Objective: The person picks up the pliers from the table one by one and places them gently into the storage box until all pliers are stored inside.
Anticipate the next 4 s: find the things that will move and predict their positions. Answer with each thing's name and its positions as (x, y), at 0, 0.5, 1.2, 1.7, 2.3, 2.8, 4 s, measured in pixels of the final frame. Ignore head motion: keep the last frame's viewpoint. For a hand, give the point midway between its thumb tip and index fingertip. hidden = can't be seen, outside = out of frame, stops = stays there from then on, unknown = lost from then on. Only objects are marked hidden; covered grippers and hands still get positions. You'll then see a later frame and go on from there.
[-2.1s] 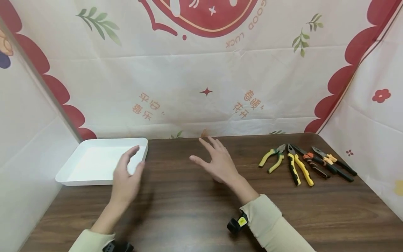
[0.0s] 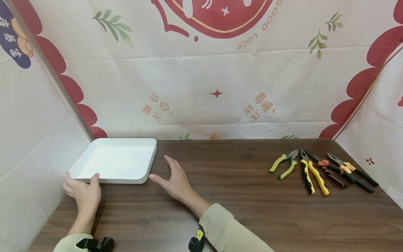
white rectangular storage tray: (115, 160) (115, 160) (123, 163) (125, 162) (130, 161) (133, 161) (146, 160)
left hand: (85, 173) (85, 172) (89, 175) (95, 174) (101, 173) (106, 173) (121, 171)
right hand: (164, 164) (159, 165) (160, 168) (161, 168) (164, 165) (168, 164) (181, 165)

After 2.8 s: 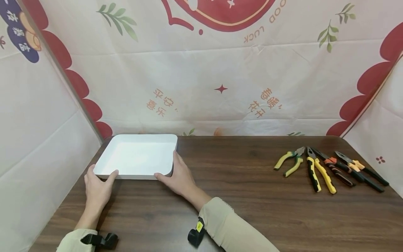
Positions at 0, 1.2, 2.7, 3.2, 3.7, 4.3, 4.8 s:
white rectangular storage tray: (137, 156) (150, 155) (170, 154) (173, 154) (181, 153) (193, 152) (196, 152)
left hand: (111, 168) (125, 166) (148, 163) (153, 163) (161, 161) (172, 160) (174, 160)
right hand: (172, 160) (185, 161) (205, 160) (209, 160) (217, 160) (228, 159) (231, 158)

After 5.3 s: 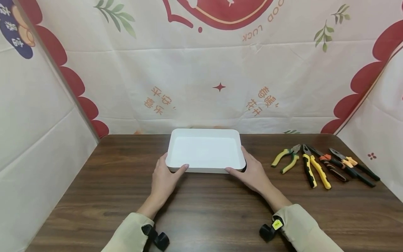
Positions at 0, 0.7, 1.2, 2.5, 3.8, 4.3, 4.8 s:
white rectangular storage tray: (205, 150) (218, 150) stops
left hand: (183, 159) (197, 159) (198, 159) (199, 153) unknown
right hand: (241, 157) (254, 155) unknown

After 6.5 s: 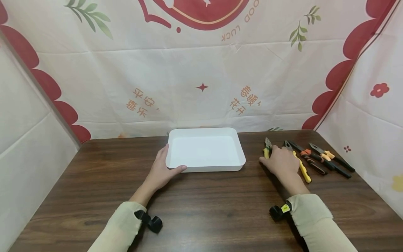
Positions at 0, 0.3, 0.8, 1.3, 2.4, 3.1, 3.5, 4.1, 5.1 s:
green and yellow handled pliers: (268, 149) (268, 149) (269, 149) (269, 148) (264, 144) (259, 137) (252, 134) (232, 125) (221, 133)
right hand: (273, 155) (272, 154) (273, 152) (274, 148) (271, 143) (266, 136) (260, 133) (241, 126) (230, 136)

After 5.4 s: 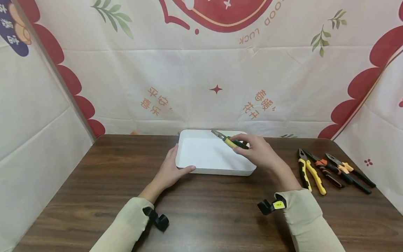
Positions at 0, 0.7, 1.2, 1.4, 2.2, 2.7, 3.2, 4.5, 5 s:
green and yellow handled pliers: (229, 141) (222, 152) (221, 156) (221, 157) (221, 159) (220, 159) (220, 160) (214, 161) (212, 164)
right hand: (238, 145) (232, 157) (231, 160) (230, 161) (229, 161) (229, 160) (230, 160) (224, 162) (221, 162)

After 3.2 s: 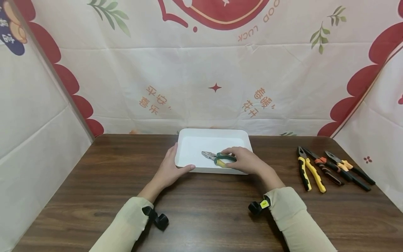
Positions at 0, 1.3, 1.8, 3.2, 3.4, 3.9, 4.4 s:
green and yellow handled pliers: (220, 159) (214, 160) (212, 162) stops
right hand: (229, 159) (223, 160) (220, 161) (228, 152) (236, 150) (262, 148) (279, 147)

